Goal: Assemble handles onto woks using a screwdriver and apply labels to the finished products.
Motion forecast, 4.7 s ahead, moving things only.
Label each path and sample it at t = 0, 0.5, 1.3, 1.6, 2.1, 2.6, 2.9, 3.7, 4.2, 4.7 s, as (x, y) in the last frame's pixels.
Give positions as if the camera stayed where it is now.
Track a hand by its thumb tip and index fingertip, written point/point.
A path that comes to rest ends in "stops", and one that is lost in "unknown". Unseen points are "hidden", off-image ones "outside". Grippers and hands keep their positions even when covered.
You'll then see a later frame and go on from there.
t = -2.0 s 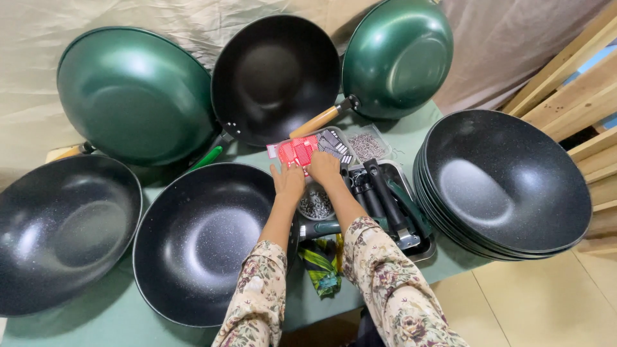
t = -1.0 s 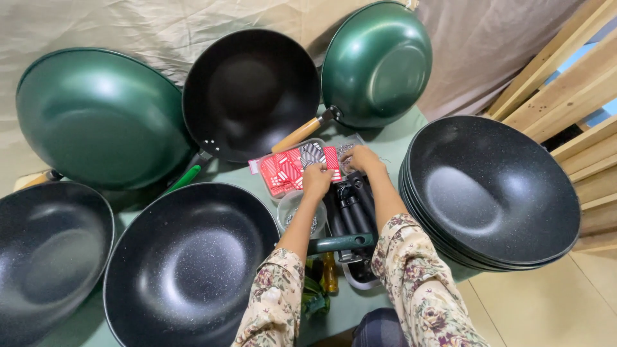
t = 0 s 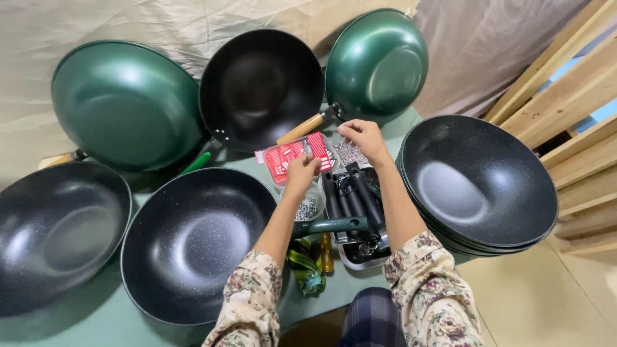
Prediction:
red patterned label tag: (319, 152) (276, 216) (271, 239) (269, 237) (264, 238) (263, 236) (266, 239) (266, 236) (274, 253) (275, 258)
small metal ball chain: (342, 137) (291, 221) hidden hidden hidden hidden hidden (275, 258) hidden hidden
left hand: (321, 161)/(318, 159) (278, 226)/(282, 226) (270, 246)/(274, 241) (268, 245)/(272, 240) (266, 245)/(270, 240) (263, 244)/(267, 239) (264, 248)/(268, 241) (264, 244)/(268, 240) (275, 255)/(265, 222) (273, 253)/(273, 234)
right hand: (340, 129)/(340, 129) (290, 211)/(289, 210) (274, 255)/(261, 239) (274, 255)/(266, 245) (268, 260)/(259, 244) (279, 251)/(270, 241) (271, 259)/(261, 254) (273, 244)/(269, 237) (264, 233)/(263, 228) (269, 237)/(266, 232)

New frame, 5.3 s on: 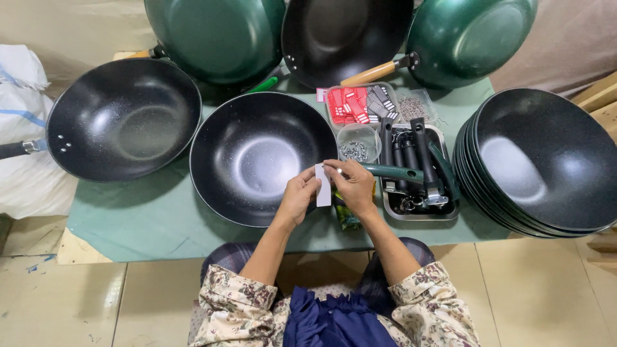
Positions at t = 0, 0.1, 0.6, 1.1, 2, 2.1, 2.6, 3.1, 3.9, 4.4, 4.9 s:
small metal ball chain: (339, 171) (340, 170) (340, 173) (340, 172) hidden hidden hidden (332, 182) (328, 184) hidden hidden
right hand: (326, 168)/(327, 161) (326, 167)/(327, 161) (325, 169)/(327, 164) (328, 169)/(329, 165) (325, 175)/(322, 170) (325, 175)/(323, 170) (323, 176)/(323, 170) (329, 172)/(330, 167) (328, 175)/(326, 174) (327, 177)/(323, 176) (328, 174)/(330, 172)

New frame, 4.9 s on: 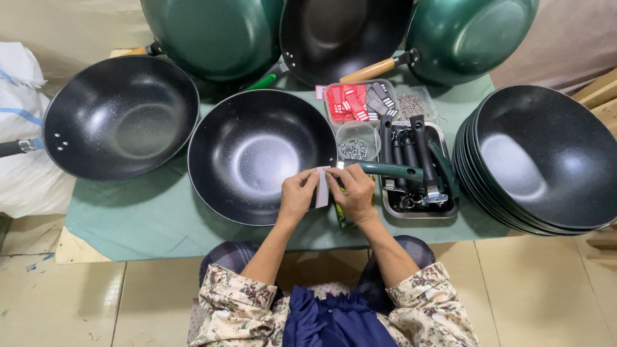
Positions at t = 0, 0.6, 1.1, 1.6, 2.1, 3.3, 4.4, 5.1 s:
red patterned label tag: (322, 188) (328, 187) (330, 188) (329, 190) (328, 192) (326, 177) (363, 194) (386, 188)
small metal ball chain: hidden hidden hidden hidden (329, 172) (328, 171) (367, 187) (391, 183)
left hand: (318, 174)/(323, 170) (321, 176)/(329, 168) (325, 171)/(328, 167) (328, 176)/(329, 172) (323, 172)/(328, 169) (320, 172)/(324, 172) (359, 181)/(362, 183) (385, 174)/(386, 174)
right hand: (328, 172)/(329, 170) (330, 170)/(331, 168) (331, 171)/(331, 168) (331, 174)/(329, 170) (330, 174)/(329, 171) (319, 186)/(325, 160) (370, 195)/(371, 178) (393, 189)/(396, 188)

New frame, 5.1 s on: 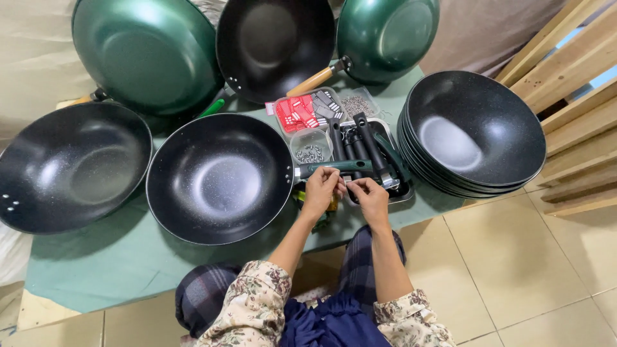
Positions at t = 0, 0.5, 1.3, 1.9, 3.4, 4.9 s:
red patterned label tag: (341, 185) (351, 186) (363, 193) (365, 193) (349, 194) (354, 194)
small metal ball chain: (345, 179) (358, 177) (367, 182) (369, 180) hidden hidden
left hand: (337, 173)/(339, 173) (348, 171)/(352, 166) (363, 183)/(365, 179) (367, 182)/(368, 178) (351, 178)/(351, 182) (354, 165)/(358, 162)
right hand: (348, 184)/(351, 183) (368, 176)/(368, 174) (372, 174)/(385, 163) (374, 174)/(396, 161) (357, 180)/(371, 161) (361, 175)/(361, 177)

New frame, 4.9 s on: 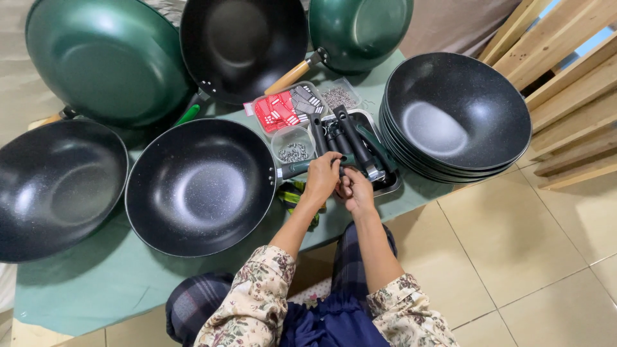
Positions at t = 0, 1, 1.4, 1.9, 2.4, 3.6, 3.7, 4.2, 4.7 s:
left hand: (336, 160)/(340, 156) (341, 165)/(340, 165) (341, 168)/(340, 168) (338, 169)/(339, 168) (333, 177)/(336, 161) (339, 168)/(336, 138) (337, 167)/(331, 137) (340, 167)/(332, 137) (340, 171)/(339, 143)

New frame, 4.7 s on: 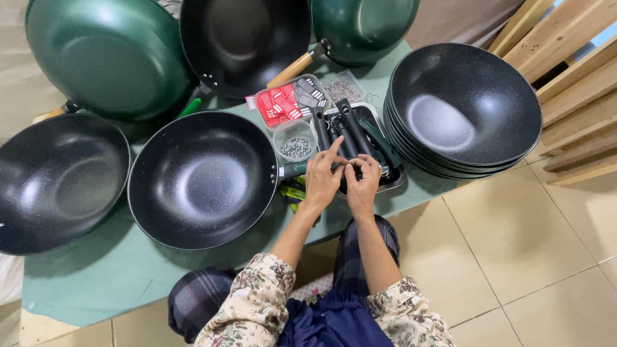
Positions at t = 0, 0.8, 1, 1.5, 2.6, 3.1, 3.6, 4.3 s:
red patterned label tag: hidden (337, 178) (340, 176) (340, 174) (348, 181) (350, 181) (348, 183) (347, 177)
left hand: (342, 166)/(341, 137) (343, 176)/(333, 166) (342, 182)/(338, 178) (331, 173)/(328, 175) (350, 179)/(347, 173) (350, 169)/(352, 165) (349, 166)/(352, 164) (344, 166)/(343, 164)

